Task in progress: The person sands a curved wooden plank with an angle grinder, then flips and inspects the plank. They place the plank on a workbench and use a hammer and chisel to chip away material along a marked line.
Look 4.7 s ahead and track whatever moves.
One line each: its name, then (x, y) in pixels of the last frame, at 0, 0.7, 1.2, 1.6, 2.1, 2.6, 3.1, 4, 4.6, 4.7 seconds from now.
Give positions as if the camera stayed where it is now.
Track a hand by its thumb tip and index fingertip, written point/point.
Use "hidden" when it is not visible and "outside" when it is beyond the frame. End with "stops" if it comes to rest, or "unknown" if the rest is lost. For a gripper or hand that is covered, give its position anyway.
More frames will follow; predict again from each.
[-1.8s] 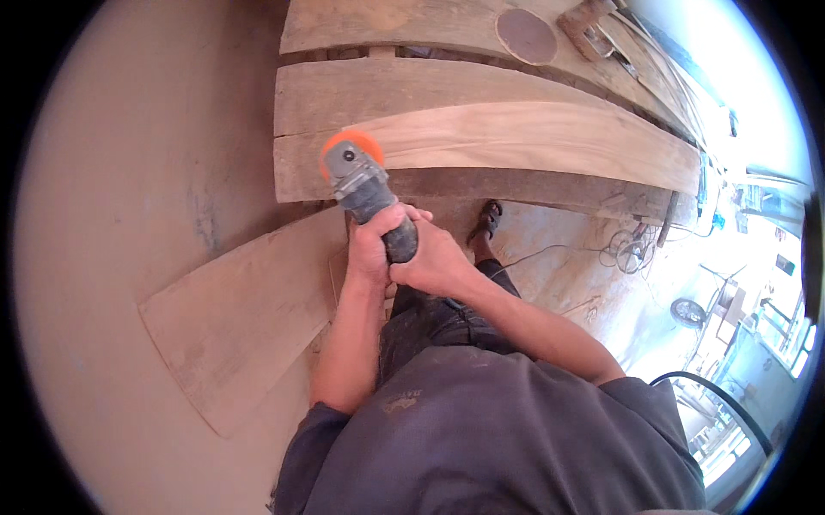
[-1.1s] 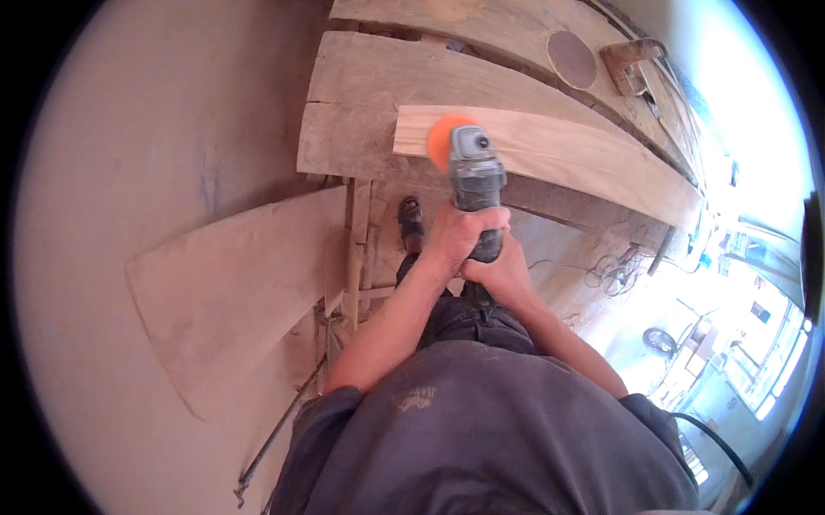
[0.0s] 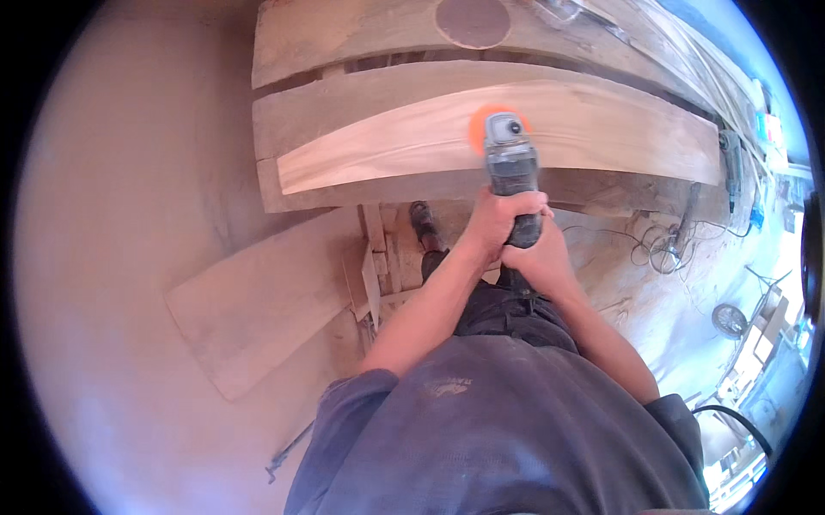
angle grinder with orange sanding pad: (512, 167) (383, 185) (490, 166) (364, 200) (535, 173) (587, 168) (465, 170) (671, 177) (628, 185) (641, 185)
left hand: (537, 199)/(540, 202) (415, 202)/(433, 202) (512, 205)/(513, 204) (391, 208)/(397, 197) (565, 195)/(570, 196) (610, 194)/(611, 196) (493, 183)/(505, 185) (689, 205)/(680, 204) (653, 202)/(639, 191) (666, 207)/(652, 196)
right hand: (504, 249)/(521, 217) (414, 257)/(433, 218) (478, 252)/(491, 230) (397, 265)/(410, 223) (545, 250)/(553, 208) (591, 244)/(591, 216) (492, 242)/(491, 194) (661, 238)/(664, 216) (640, 248)/(634, 209) (649, 251)/(644, 214)

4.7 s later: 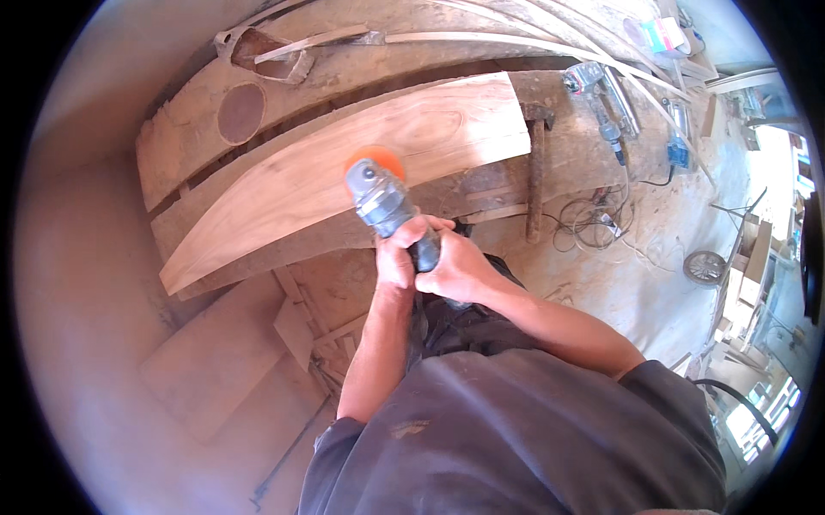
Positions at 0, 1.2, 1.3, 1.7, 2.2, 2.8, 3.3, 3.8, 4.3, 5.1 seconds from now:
angle grinder with orange sanding pad: (388, 210) (516, 192) (503, 199) (522, 187) (534, 175) (314, 211) (200, 274) (188, 293) (240, 262) (550, 182)
left hand: (420, 224)/(420, 212) (543, 221)/(546, 224) (535, 226)/(537, 230) (549, 216)/(549, 221) (559, 205)/(558, 207) (330, 236)/(340, 235) (209, 278)/(221, 276) (195, 298)/(203, 293) (253, 272)/(261, 265) (560, 191)/(560, 207)
right hand: (418, 279)/(423, 233) (516, 270)/(522, 243) (510, 277)/(515, 249) (519, 262)/(528, 237) (524, 248)/(532, 221) (333, 282)/(341, 250) (219, 320)/(224, 291) (212, 331)/(212, 297) (267, 315)/(269, 279) (519, 242)/(530, 219)

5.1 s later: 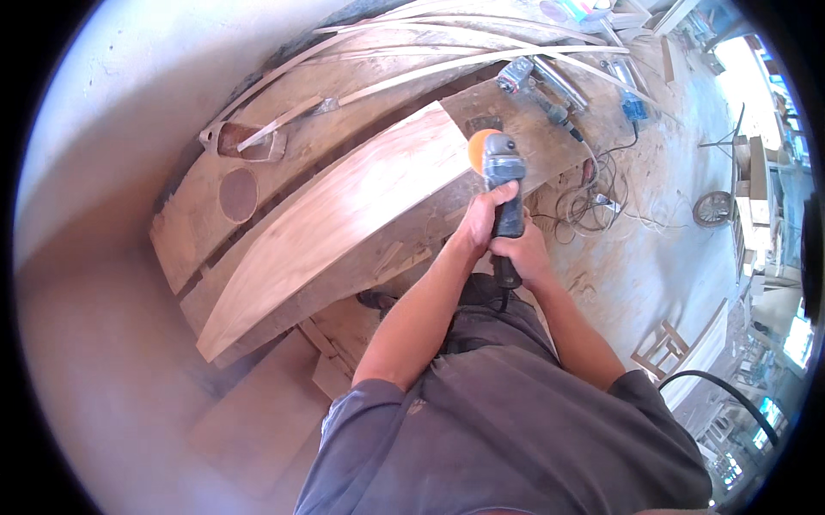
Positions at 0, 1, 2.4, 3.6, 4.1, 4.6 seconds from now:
angle grinder with orange sanding pad: (503, 183) (536, 186) (502, 114) (506, 125) (529, 114) (547, 98)
left hand: (512, 187)/(521, 202) (420, 201)/(433, 157) (379, 234)/(357, 195) (334, 288)/(305, 262) (304, 302)/(278, 293) (231, 338)/(217, 354)
right hand: (492, 244)/(498, 222) (526, 232)/(529, 217) (531, 144)/(513, 115) (534, 153)/(529, 120) (544, 147)/(544, 116) (550, 140)/(558, 119)

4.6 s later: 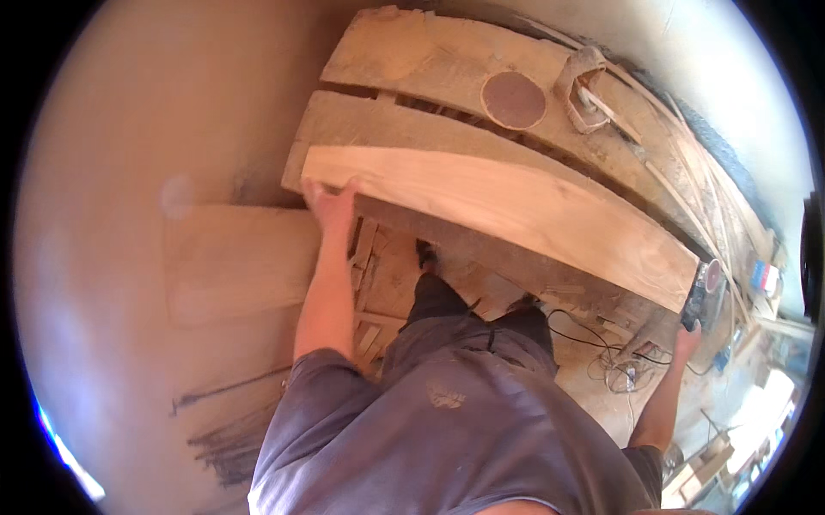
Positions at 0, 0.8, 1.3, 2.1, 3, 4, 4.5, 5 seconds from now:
curved sanded wooden plank: (509, 200) (484, 195) (507, 209) (515, 212) (597, 236) stops
wooden-handled hammer: (648, 315) (648, 315) (648, 315) (648, 315) (645, 317) (661, 335) stops
left hand: (352, 180)/(311, 175) (337, 177)/(324, 173) (345, 182)/(311, 181) (314, 179)/(290, 168) (569, 232)/(578, 199) (564, 217)/(583, 183) (555, 227)/(583, 203) (474, 181)/(491, 157)
right hand: (683, 325)/(696, 320) (520, 175)/(526, 168) (519, 178)/(526, 172) (580, 250)/(602, 237) (618, 364)/(616, 366) (522, 368)/(527, 367) (417, 366)/(412, 365) (453, 385)/(455, 383)

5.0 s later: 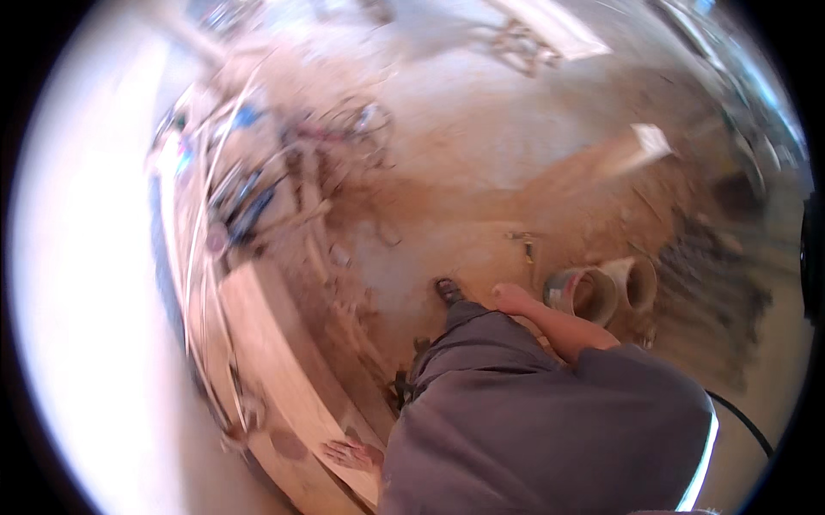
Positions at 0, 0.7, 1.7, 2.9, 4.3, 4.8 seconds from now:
curved sanded wooden plank: (297, 380) (306, 393) (353, 399) (427, 233) (532, 175) (527, 175)
left hand: (345, 437)/(325, 439) outside/(415, 502) outside/(401, 514) (325, 290)/(314, 298) (391, 300)/(383, 283) (468, 244)/(462, 222)
right hand: (495, 302)/(495, 297) (266, 270)/(262, 245) (315, 238)/(338, 225) (454, 225)/(455, 229) (610, 138)/(604, 135) (591, 152)/(584, 149)

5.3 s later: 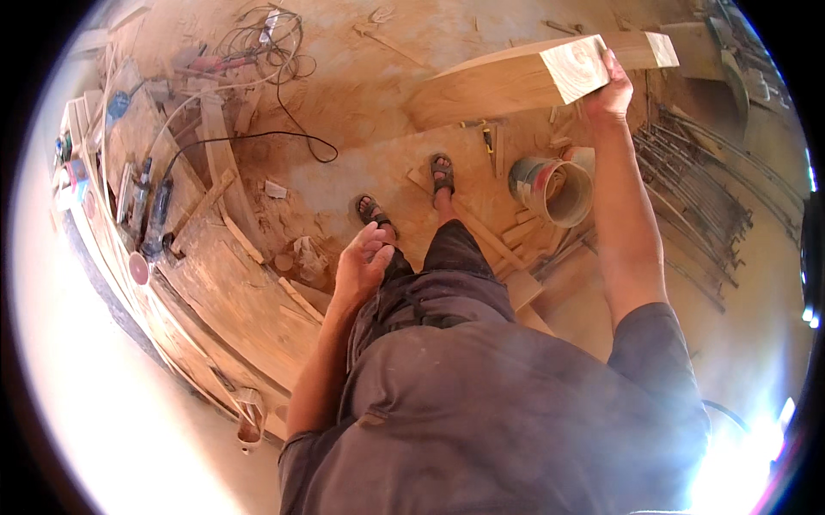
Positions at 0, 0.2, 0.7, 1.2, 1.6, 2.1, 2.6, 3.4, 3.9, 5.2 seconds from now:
curved sanded wooden plank: (503, 84) (499, 79) (501, 81) (505, 60) (506, 62) (493, 118) (487, 136) (481, 88) outside outside
left hand: (387, 248)/(373, 223) (399, 242)/(386, 215) (337, 259)/(324, 243) (338, 271)/(328, 258) (336, 271)/(327, 260) (375, 228)/(365, 208) (549, 236)/(553, 175) (561, 127)/(561, 122) outside outside
right hand: (605, 51)/(593, 41) (612, 45)/(599, 35) (591, 19)/(599, 24) outside outside/(615, 6) (594, 102)/(604, 81) (542, 224)/(570, 176) (542, 156)/(520, 149) (518, 45)/(495, 40) outside

